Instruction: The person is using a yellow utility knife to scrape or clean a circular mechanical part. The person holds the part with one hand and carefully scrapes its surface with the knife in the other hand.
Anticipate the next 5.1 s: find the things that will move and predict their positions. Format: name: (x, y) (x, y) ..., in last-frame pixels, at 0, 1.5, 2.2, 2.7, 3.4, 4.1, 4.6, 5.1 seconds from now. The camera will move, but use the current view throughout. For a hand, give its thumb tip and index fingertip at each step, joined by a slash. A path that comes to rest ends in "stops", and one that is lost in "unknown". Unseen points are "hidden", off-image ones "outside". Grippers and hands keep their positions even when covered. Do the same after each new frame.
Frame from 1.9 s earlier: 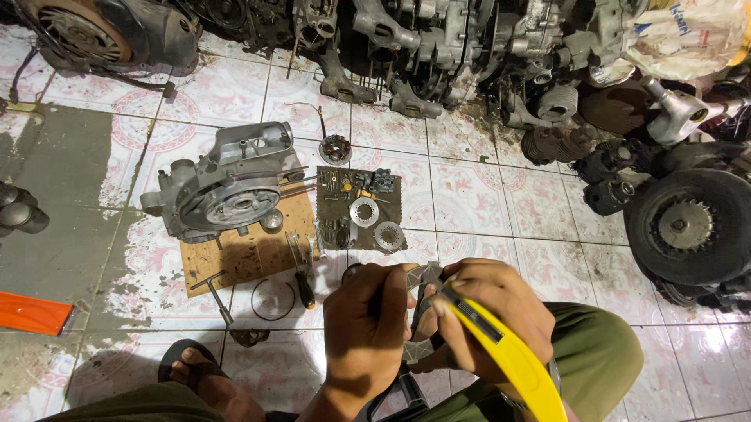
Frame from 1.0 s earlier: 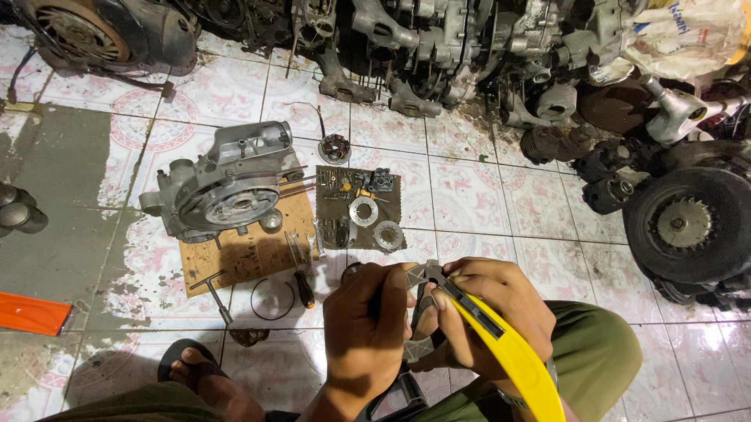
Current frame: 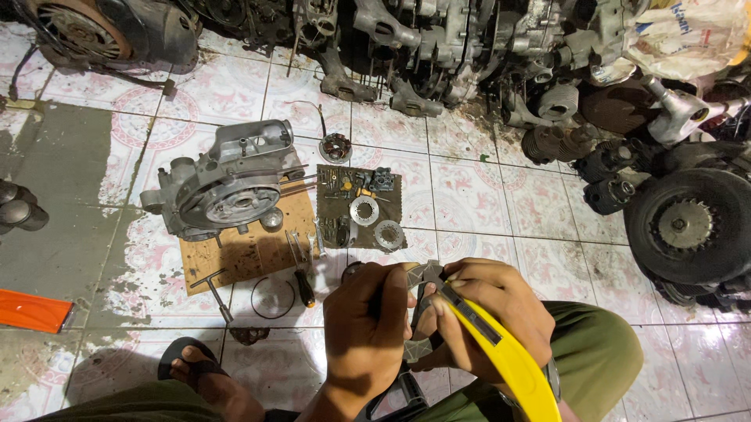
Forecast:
yellow utility knife: (507, 351) (536, 297) (541, 296) (568, 306) (554, 312) (525, 323) (519, 325) (511, 332)
grooved clutch friction ring: (422, 312) (429, 290) (432, 292) (430, 295) (433, 311) (418, 303) stops
left hand: (396, 277)/(407, 315) (408, 271)/(411, 288) (404, 268)/(418, 294) (402, 268)/(419, 298) (399, 264)/(449, 269) (391, 267)/(436, 262) stops
right hand: (439, 305)/(458, 294) (458, 270)/(474, 243) (462, 270)/(476, 244) (535, 275)/(539, 229) (503, 289)/(516, 266) (462, 298)/(474, 278) (459, 296)/(469, 278) (450, 302)/(459, 287)

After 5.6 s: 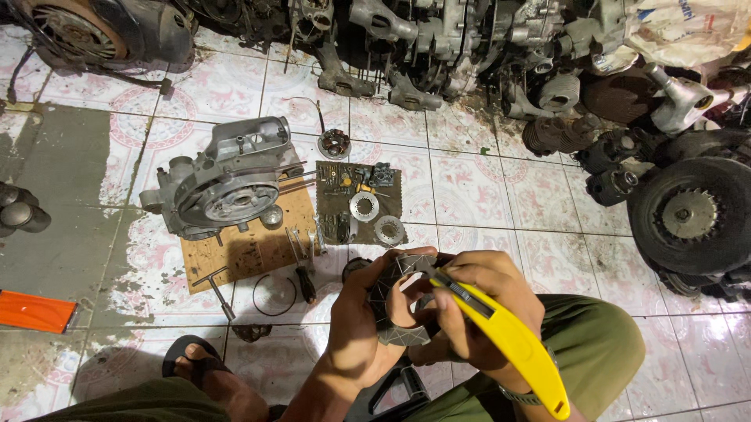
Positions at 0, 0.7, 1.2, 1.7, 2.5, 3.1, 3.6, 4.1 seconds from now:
yellow utility knife: (501, 326) (496, 328) (487, 336) (486, 337) (501, 321) (499, 323) (497, 322) (506, 322)
left hand: (400, 287)/(428, 262) (385, 266)/(426, 260) (384, 264)/(430, 258) (383, 264)/(429, 260) (383, 269)/(427, 262) (387, 270)/(429, 264) stops
right hand: (442, 296)/(452, 280) (439, 297)/(447, 282) (431, 308)/(438, 289) (429, 308)/(436, 287) (434, 305)/(447, 285) (430, 305)/(443, 286) (430, 305)/(441, 286) (436, 306)/(453, 285)

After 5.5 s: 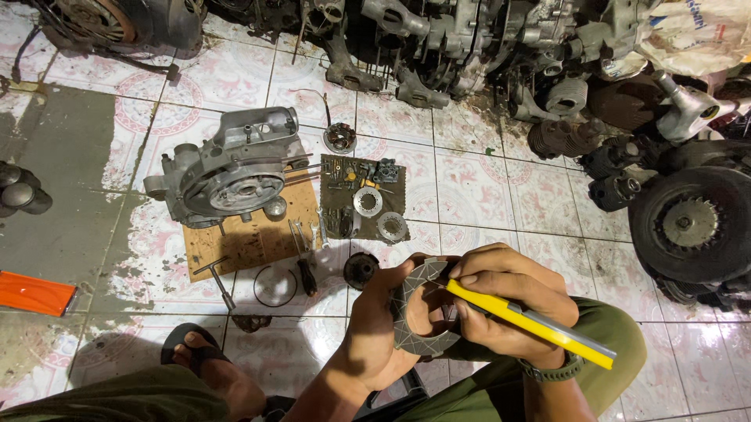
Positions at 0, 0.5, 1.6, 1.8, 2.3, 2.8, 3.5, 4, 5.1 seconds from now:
left hand: (413, 269)/(463, 270) (413, 269)/(457, 271) (414, 270)/(455, 279) (413, 272)/(450, 284) (416, 274)/(456, 285) (425, 285)/(438, 300) stops

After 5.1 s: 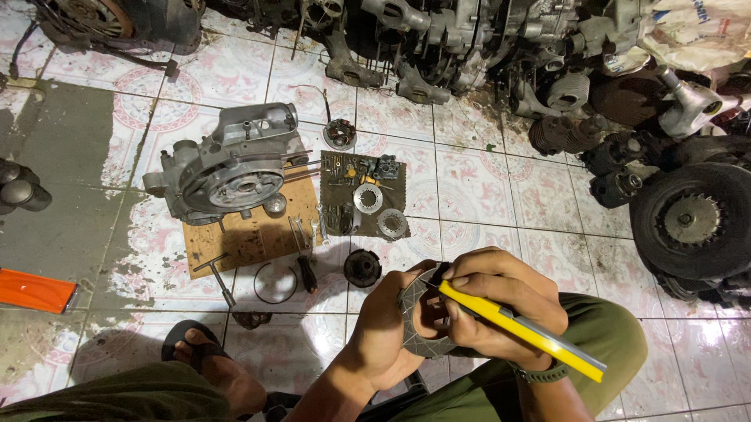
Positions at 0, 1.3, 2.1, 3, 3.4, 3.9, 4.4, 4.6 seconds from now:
yellow utility knife: (513, 324) (516, 328) (539, 330) (525, 329) stops
left hand: (423, 277)/(438, 294) (422, 276)/(441, 295) (418, 273)/(471, 282) (422, 276)/(442, 285) (419, 274)/(437, 293) (421, 274)/(437, 294) (424, 275)/(441, 288) (424, 275)/(442, 295)
right hand: (449, 308)/(459, 292) (449, 308)/(459, 294) (461, 308)/(477, 287) (450, 309)/(465, 288) stops

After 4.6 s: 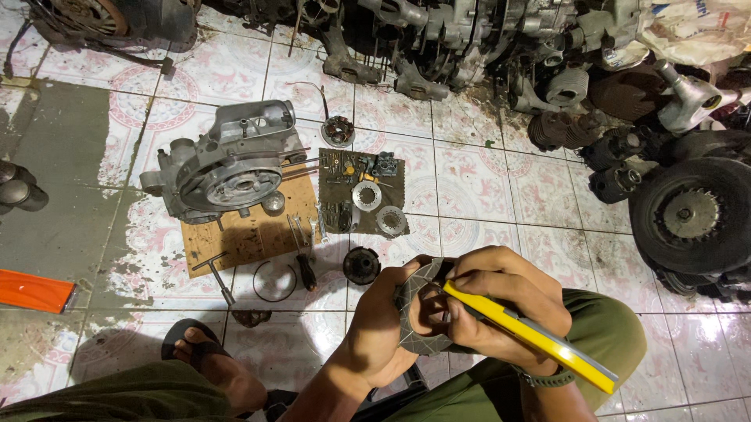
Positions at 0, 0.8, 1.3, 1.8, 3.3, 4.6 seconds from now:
yellow utility knife: (523, 328) (536, 327) (532, 328) (530, 326) (499, 349) (524, 309)
left hand: (422, 273)/(441, 293) (419, 271)/(450, 285) (416, 270)/(453, 280) (419, 272)/(456, 281) (408, 263)/(449, 272) (411, 264)/(447, 275)
right hand: (449, 307)/(461, 291) (461, 302)/(473, 289) (456, 305)/(471, 291) (455, 305)/(466, 291) (447, 314)/(451, 275) (454, 288)/(466, 272)

